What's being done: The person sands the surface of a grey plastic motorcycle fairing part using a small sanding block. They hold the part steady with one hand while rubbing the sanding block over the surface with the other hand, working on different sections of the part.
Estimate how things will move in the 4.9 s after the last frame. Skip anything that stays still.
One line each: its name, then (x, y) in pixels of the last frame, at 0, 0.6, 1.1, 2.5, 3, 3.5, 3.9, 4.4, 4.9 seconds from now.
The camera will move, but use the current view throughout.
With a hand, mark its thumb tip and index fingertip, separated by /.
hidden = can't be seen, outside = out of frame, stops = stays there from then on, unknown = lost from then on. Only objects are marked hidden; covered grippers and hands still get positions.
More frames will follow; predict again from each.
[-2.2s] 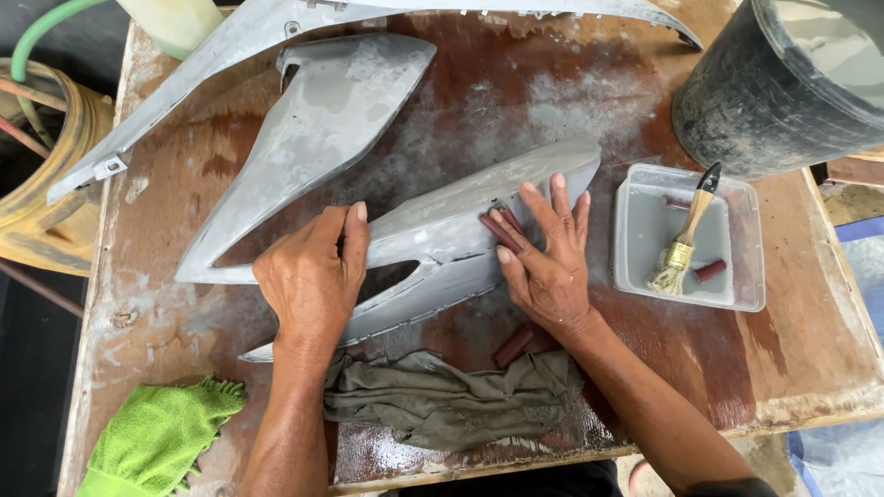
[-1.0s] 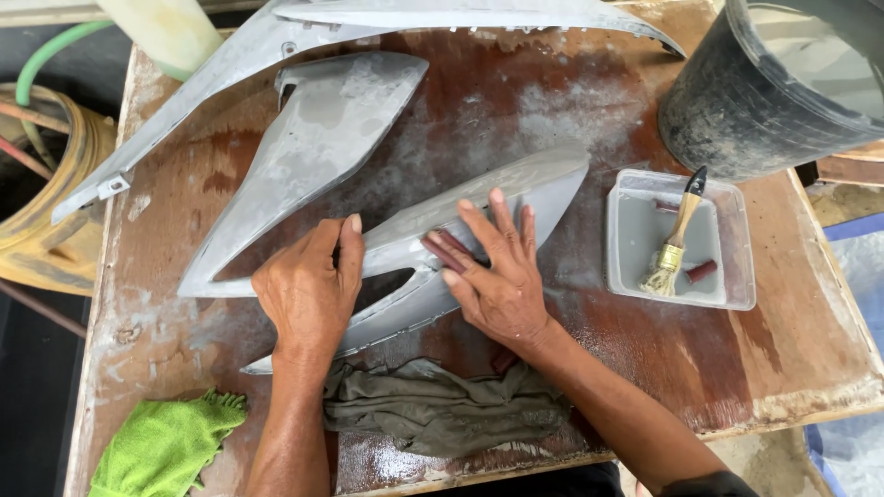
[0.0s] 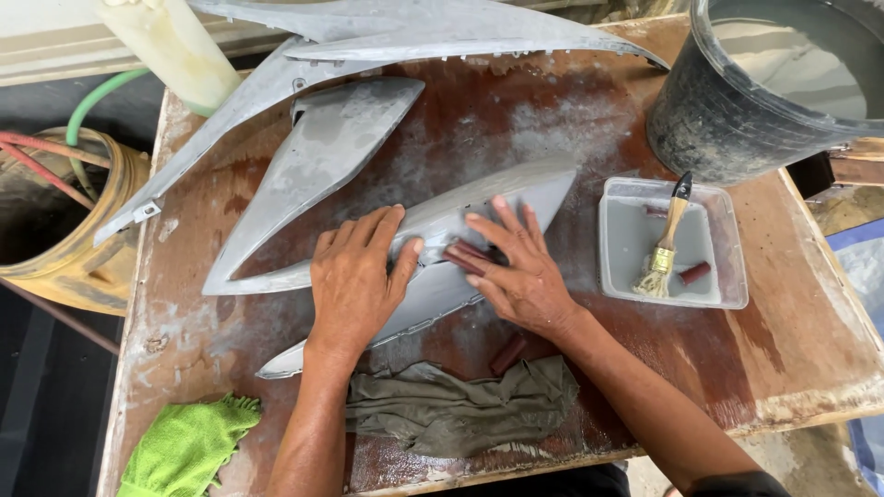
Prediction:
grey zigzag motorcycle fairing: (421, 231) (409, 232) (399, 231) (407, 224) (409, 229) (403, 230) (395, 226) (384, 226) (375, 229)
folded maroon sanding block: (468, 257) (483, 253) (454, 258) (455, 253) (468, 257) (468, 252) (465, 249) (459, 239) (439, 240)
left hand: (418, 241)/(400, 213) (394, 239)/(390, 222) (378, 242)/(375, 223) (390, 214)/(378, 224) (396, 217)/(377, 228) (393, 218)/(374, 227) (390, 217)/(375, 223) (366, 225)/(366, 214) (344, 231)/(353, 227)
right hand: (467, 274)/(451, 252) (484, 269)/(466, 252) (463, 278)/(439, 255) (470, 270)/(443, 251) (479, 272)/(454, 256) (479, 271)/(453, 253) (476, 268)/(452, 251) (470, 260)/(448, 244) (453, 259)/(424, 242)

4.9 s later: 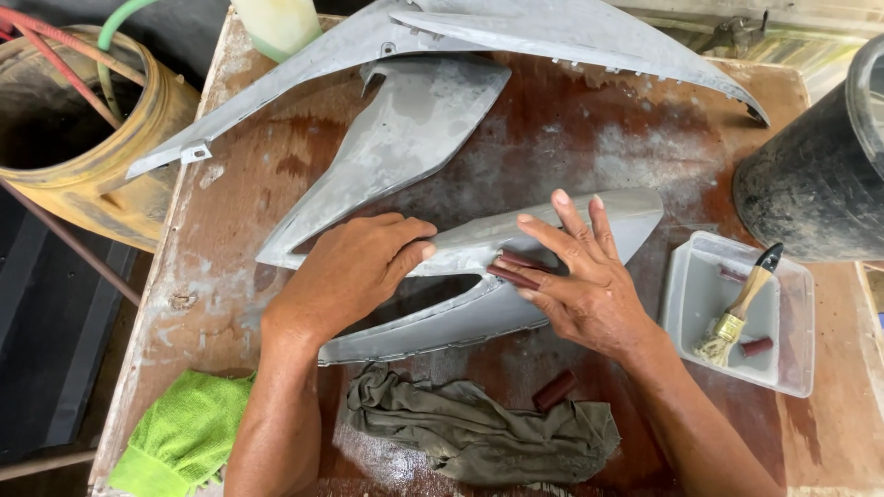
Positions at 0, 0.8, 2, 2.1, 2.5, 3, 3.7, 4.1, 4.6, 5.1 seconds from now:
folded maroon sanding block: (517, 269) (447, 272) (494, 265) (507, 260) (493, 257) (496, 256) (523, 261) (541, 269) (530, 273) (526, 267)
left hand: (427, 246)/(430, 238) (411, 250)/(423, 238) (407, 252)/(420, 248) (408, 252)/(422, 244) (408, 257)/(420, 249) (409, 257)/(418, 249) (413, 250)/(421, 248) (419, 240)/(420, 258) stops
right hand: (525, 292)/(502, 269) (458, 293)/(453, 283) (495, 280)/(477, 263) (512, 276)/(494, 258) (497, 269)/(475, 254) (496, 270)/(482, 256) (521, 275)/(511, 258) (540, 289)/(521, 264) (532, 290)/(511, 270) (527, 287)/(508, 264)

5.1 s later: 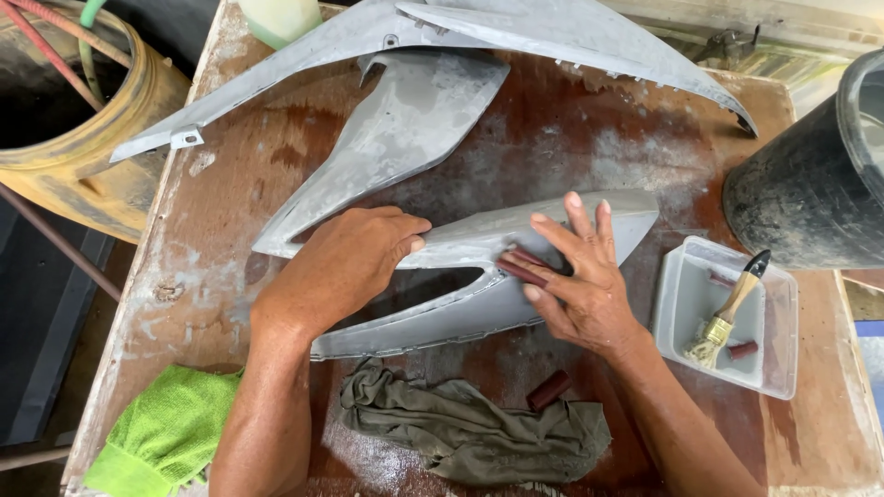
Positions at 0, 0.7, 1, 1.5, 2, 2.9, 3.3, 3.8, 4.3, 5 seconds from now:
grey zigzag motorcycle fairing: (457, 246) (432, 249) (427, 249) (416, 254) (409, 263) (405, 273) (394, 271) (387, 275) (379, 274) (387, 278)
folded maroon sanding block: (525, 265) (468, 263) (468, 265) (452, 266) (448, 269) (453, 272) (422, 280) (415, 283) (405, 281) (356, 283)
left hand: (420, 232)/(424, 247) (292, 204)/(288, 188) (295, 210)/(283, 217) (293, 214)/(287, 215) (293, 225)/(287, 225) (301, 238)/(295, 212) (300, 238)/(296, 218) (302, 239)/(295, 233) (305, 240)/(296, 240) (300, 243)/(297, 243)
right hand: (526, 284)/(507, 261) (475, 281)/(467, 267) (477, 282)/(462, 265) (469, 286)/(449, 266) (465, 286)/(435, 269) (467, 288)/(468, 281) (441, 292)/(400, 287) (437, 294)/(397, 289) (426, 294)/(413, 284) (370, 298)/(339, 279)

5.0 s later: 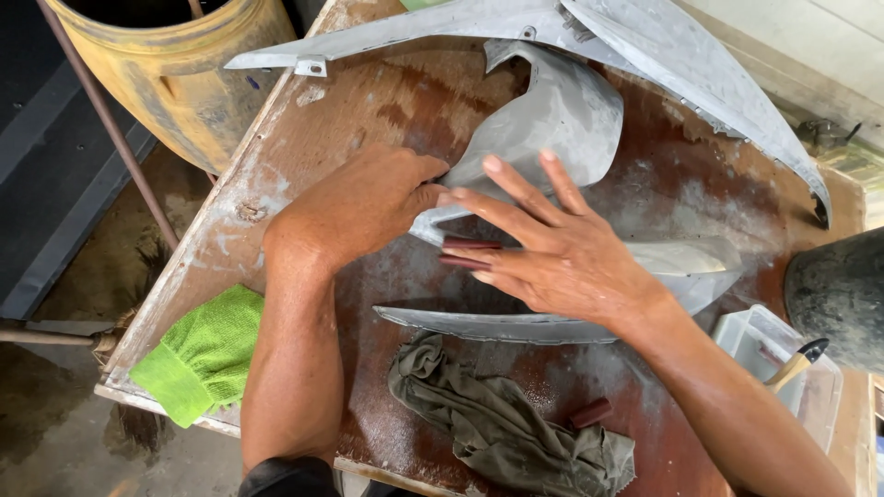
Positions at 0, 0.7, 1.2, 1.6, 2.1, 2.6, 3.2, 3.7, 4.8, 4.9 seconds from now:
grey zigzag motorcycle fairing: (504, 258) (504, 257) (511, 255) (512, 259) (521, 261) (527, 262) (545, 267) stops
folded maroon sanding block: (468, 253) (457, 249) (476, 241) (492, 250) (537, 265) (537, 258) (627, 265) (643, 258) (594, 273) (603, 271)
left hand: (438, 196)/(426, 195) (444, 196)/(423, 199) (437, 200)/(426, 196) (438, 200)/(439, 179) (440, 229)/(443, 166) stops
right hand: (476, 271)/(453, 243) (469, 269)/(453, 248) (479, 263)/(463, 237) (493, 271)/(486, 248) (531, 286)/(529, 270) (530, 281)/(527, 262) (623, 277)/(613, 278) (638, 274)/(628, 304) (586, 295)/(576, 275) (599, 291)/(587, 276)

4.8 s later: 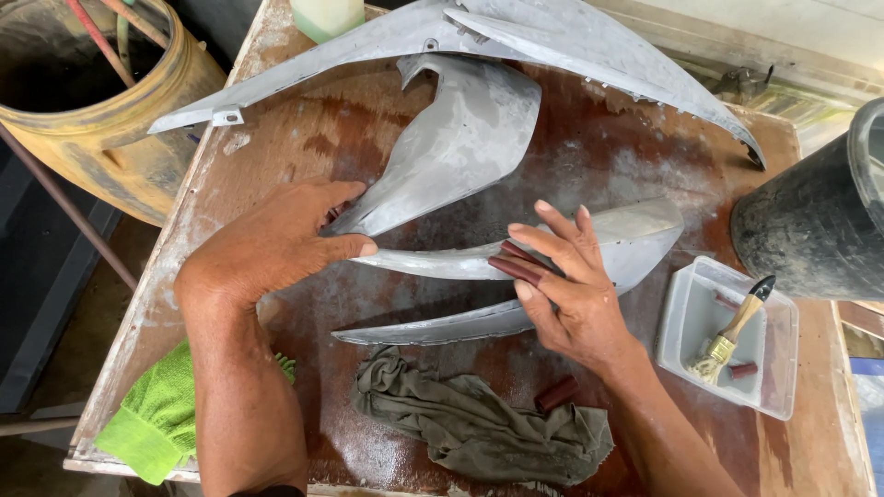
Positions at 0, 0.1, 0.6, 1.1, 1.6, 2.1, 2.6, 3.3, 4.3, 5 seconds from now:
grey zigzag motorcycle fairing: (472, 262) (472, 262) (462, 265) (466, 264) (496, 255) (540, 260) (532, 262) (536, 263) (558, 258) (512, 281)
folded maroon sanding block: (518, 261) (526, 258) (495, 271) (403, 265) (560, 256) (603, 259) (573, 259) (630, 255) (644, 250) (630, 265)
left hand: (356, 249)/(355, 190) (358, 252)/(355, 191) (352, 253)/(356, 194) (349, 248)/(352, 189) (361, 242)/(356, 184) (475, 263)/(480, 205) (528, 289)/(497, 250) (524, 292)/(497, 253) (566, 283)/(516, 240) (516, 311)/(476, 259)
right hand: (516, 284)/(500, 267) (526, 277)/(512, 265) (498, 285)/(482, 274) (405, 285)/(398, 266) (555, 275)/(547, 247) (596, 277)/(592, 246) (566, 282)/(564, 250) (625, 271)/(618, 251) (636, 269)/(636, 241) (626, 282)/(618, 259)

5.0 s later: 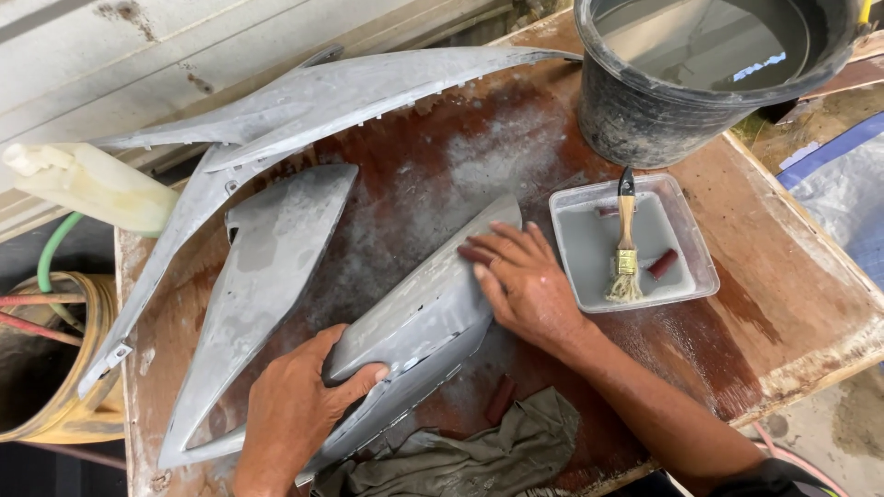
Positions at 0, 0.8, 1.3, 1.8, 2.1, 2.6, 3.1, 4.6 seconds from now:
grey zigzag motorcycle fairing: (380, 341) (386, 337) (385, 335) (385, 336) (383, 333) (372, 337) (365, 342) (363, 347)
folded maroon sanding block: (477, 253) (512, 225) (507, 226) (514, 219) (490, 243) (463, 267) (455, 271) (387, 290)
right hand: (480, 271)/(466, 252) (516, 251)/(505, 227) (514, 250)/(506, 235) (516, 238)/(510, 223) (494, 266)/(483, 249) (469, 290)/(461, 283) (460, 290)/(455, 284) (392, 307)/(386, 296)

